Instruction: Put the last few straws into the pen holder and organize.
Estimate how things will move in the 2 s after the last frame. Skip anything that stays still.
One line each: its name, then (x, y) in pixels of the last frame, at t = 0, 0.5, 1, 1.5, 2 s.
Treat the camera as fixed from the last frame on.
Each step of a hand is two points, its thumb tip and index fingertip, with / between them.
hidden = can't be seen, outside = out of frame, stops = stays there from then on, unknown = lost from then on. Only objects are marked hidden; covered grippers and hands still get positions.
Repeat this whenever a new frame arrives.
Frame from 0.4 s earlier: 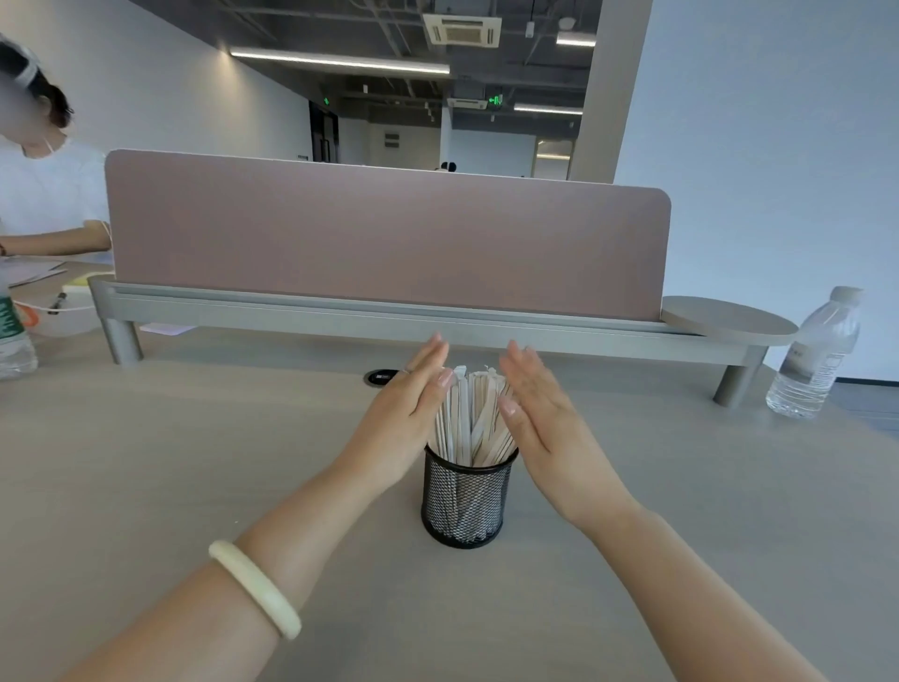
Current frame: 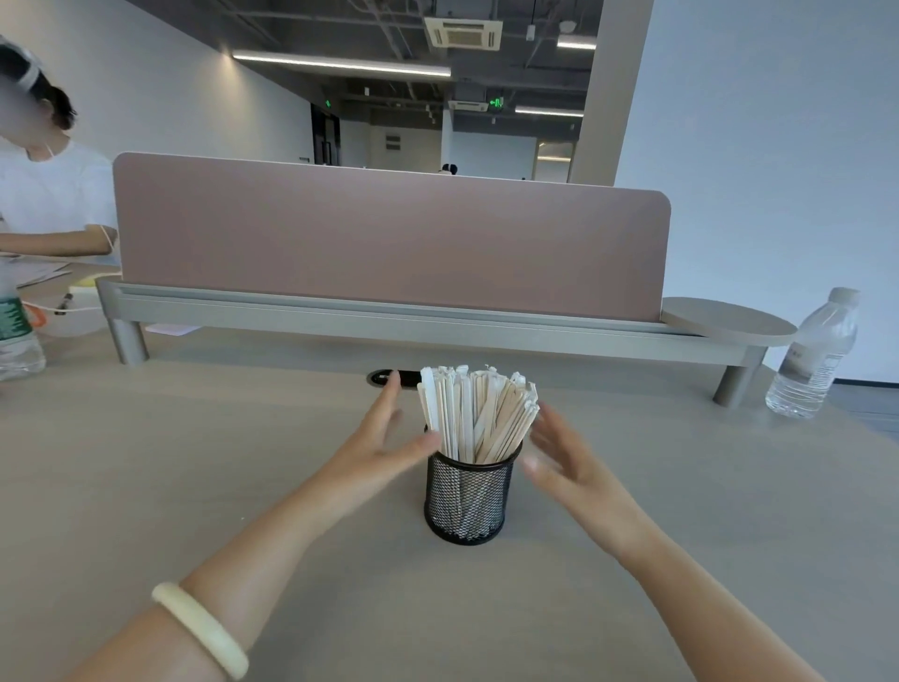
black mesh pen holder with wrapped straws: (468, 487) (469, 486) (647, 430) (689, 440) (684, 441)
left hand: (445, 434)/(403, 365) (460, 526)/(454, 460) (643, 470)/(623, 405) (695, 471)/(668, 422) (683, 470)/(665, 424)
right hand: (514, 456)/(532, 395) (473, 525)/(490, 447) (650, 464)/(664, 407) (693, 470)/(696, 421) (689, 470)/(695, 423)

